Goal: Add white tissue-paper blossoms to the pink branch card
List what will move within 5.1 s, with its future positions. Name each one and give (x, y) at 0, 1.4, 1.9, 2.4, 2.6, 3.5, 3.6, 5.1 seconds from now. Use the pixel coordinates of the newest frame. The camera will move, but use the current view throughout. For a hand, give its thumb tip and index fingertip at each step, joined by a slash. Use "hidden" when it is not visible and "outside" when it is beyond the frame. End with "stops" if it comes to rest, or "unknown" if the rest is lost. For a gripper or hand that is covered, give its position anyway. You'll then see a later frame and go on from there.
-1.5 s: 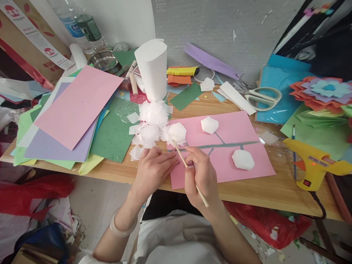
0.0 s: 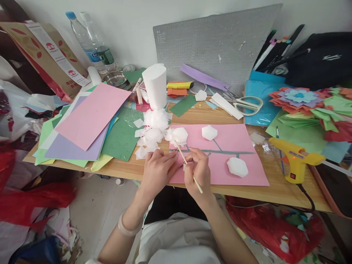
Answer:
wooden stick: (189, 169) (231, 184) (232, 184) (234, 185) (234, 187) (232, 186) (237, 185) (201, 173)
small white tissue square: hidden (186, 165) (188, 163) (188, 165) (187, 168) (180, 162) (171, 157) (178, 147)
left hand: (178, 163)/(178, 157) (182, 162)/(175, 150) (186, 163)/(183, 149) (187, 167)/(182, 151) (188, 168)/(185, 153) (182, 164)/(178, 152) (172, 161)/(169, 155) (176, 161)/(179, 159)
right hand: (191, 163)/(189, 149) (231, 177)/(232, 168) (234, 178)/(235, 170) (238, 179)/(240, 170) (236, 180)/(238, 172) (234, 179)/(237, 172) (235, 177)/(237, 168) (200, 166)/(195, 154)

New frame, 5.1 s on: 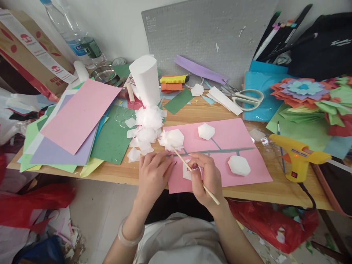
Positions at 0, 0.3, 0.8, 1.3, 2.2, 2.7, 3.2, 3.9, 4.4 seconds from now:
wooden stick: (196, 177) (187, 180) (192, 184) (190, 183) (186, 181) (183, 180) (186, 181) (186, 180) (190, 182)
right hand: (195, 168)/(189, 157) (188, 172)/(175, 168) (192, 176)/(186, 177) (189, 174)/(183, 170) (188, 172)/(177, 168) (183, 171)/(174, 163) (187, 172)/(180, 166) (186, 171)/(177, 163) (190, 173)/(183, 166)

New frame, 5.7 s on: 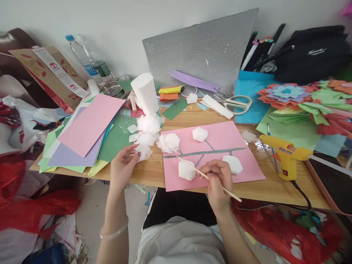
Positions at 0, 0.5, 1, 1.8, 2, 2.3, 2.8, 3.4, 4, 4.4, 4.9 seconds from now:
wooden stick: (209, 178) (211, 180) (209, 183) (212, 183) (210, 183) (210, 183) (211, 182) (209, 169) (196, 171) (183, 177) (169, 179)
small white tissue square: (141, 153) (147, 151) (169, 163) (169, 165) (168, 167) (169, 168) (162, 161) (169, 148) (171, 148) (170, 149) (167, 151)
left hand: (142, 153)/(138, 147) (150, 151)/(152, 150) (167, 163)/(167, 154) (171, 166)/(168, 151) (171, 166)/(171, 152) (171, 166)/(173, 153) (163, 164)/(160, 153) (163, 150)/(167, 143) (164, 151)/(167, 143) (168, 159)/(170, 162) (161, 162)/(166, 170)
right hand: (210, 172)/(209, 167) (208, 172)/(208, 167) (209, 176)/(208, 172) (215, 177)/(215, 171) (212, 176)/(213, 172) (212, 176)/(212, 172) (212, 175)/(212, 170) (207, 162)/(206, 157) (195, 164)/(189, 156) (183, 170)/(173, 169) (170, 168)/(164, 175)

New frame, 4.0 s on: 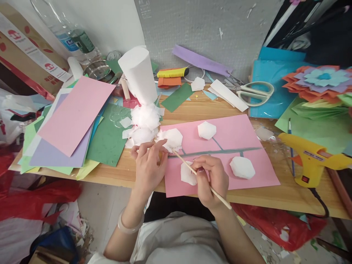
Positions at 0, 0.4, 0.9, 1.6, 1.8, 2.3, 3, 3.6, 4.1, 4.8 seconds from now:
wooden stick: (202, 180) (186, 187) (169, 187) (199, 190) (197, 184) (197, 184) (220, 181) (218, 185) (219, 187) (224, 186)
small white tissue square: (153, 156) (153, 156) (153, 156) (153, 156) (153, 156) (153, 156) (152, 157) (169, 166) (172, 166) (175, 169)
left hand: (163, 151)/(166, 143) (167, 160)/(170, 163) (160, 164)/(165, 172) (156, 162)/(159, 161) (163, 164)/(164, 159) (162, 164)/(165, 163) (148, 153)/(148, 155) (168, 161)/(167, 147) (170, 165)/(170, 148) (172, 170)/(172, 146)
right hand: (201, 170)/(195, 162) (187, 177)/(174, 178) (170, 174)/(163, 183) (200, 181)/(191, 186) (198, 176)/(189, 181) (199, 179)/(190, 186) (220, 176)/(219, 182) (218, 180)/(221, 190) (219, 180)/(220, 191) (223, 182)/(228, 191)

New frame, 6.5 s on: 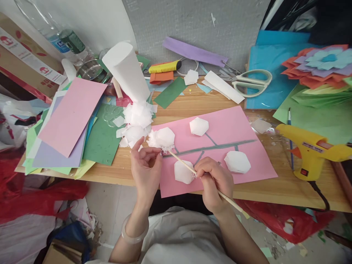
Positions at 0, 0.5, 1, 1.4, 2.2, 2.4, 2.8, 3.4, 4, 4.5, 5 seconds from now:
wooden stick: (209, 184) (196, 180) (183, 182) (177, 177) (212, 174) (213, 171) (203, 174) (215, 185) (217, 181) (217, 181) (221, 182)
pink branch card: (212, 149) (212, 149) (212, 149) (210, 149) (209, 152) (209, 154) (205, 157) (209, 155) stops
small white tissue square: (166, 150) (165, 150) (163, 149) (159, 150) hidden hidden hidden hidden hidden hidden hidden
small white tissue square: hidden hidden hidden hidden hidden hidden (124, 150) (162, 160) (166, 165) (164, 169) (167, 169)
left hand: (163, 153)/(144, 139) (162, 152)/(146, 138) (161, 158)/(149, 141) (159, 160)/(149, 141) (160, 159)/(150, 140) (134, 154)/(129, 145) (128, 150)/(127, 153) (160, 162)/(154, 147) (166, 169)/(158, 147) (165, 170)/(160, 149) (166, 173)/(163, 151)
right hand: (204, 172)/(198, 182) (196, 173)/(189, 180) (185, 174)/(177, 187) (176, 166)/(172, 180) (212, 173)/(212, 182) (214, 168)/(215, 176) (206, 174)/(207, 182) (213, 180)/(216, 193) (219, 179)/(224, 192) (219, 179)/(223, 191) (222, 179)/(226, 192)

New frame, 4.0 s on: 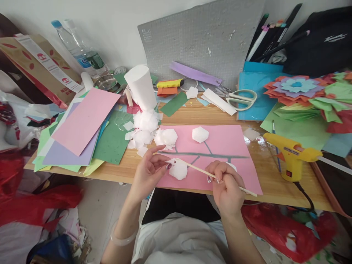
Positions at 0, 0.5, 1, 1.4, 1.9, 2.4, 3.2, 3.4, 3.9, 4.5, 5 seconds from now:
wooden stick: (216, 177) (215, 177) (219, 178) (219, 181) (218, 182) (209, 170) (193, 169) (187, 173) (181, 165) (212, 166) (207, 184)
pink branch card: (208, 157) (208, 157) (208, 157) (208, 157) (208, 157) (208, 157) (208, 156) (207, 157) (202, 148) (198, 148) (205, 153)
small white tissue square: (171, 162) (170, 165) (172, 166) (173, 170) (169, 167) (172, 147) (172, 145) (170, 146) (164, 145) hidden hidden
left hand: (171, 165)/(165, 147) (171, 166)/(166, 149) (172, 168)/(168, 151) (174, 168)/(172, 152) (170, 168)/(167, 154) (163, 147)/(168, 148) (161, 148)/(160, 148) (161, 150)/(156, 152) (161, 150)/(157, 155) (163, 163)/(159, 157) (137, 152)/(137, 150)
right hand: (217, 176)/(221, 185) (217, 175)/(221, 185) (220, 176)/(223, 186) (218, 178)/(223, 188) (217, 178)/(220, 190) (210, 166)/(205, 174) (194, 162)/(188, 172) (186, 164)/(182, 175) (182, 158)/(179, 166) (216, 164)/(217, 172) (209, 182)/(212, 191)

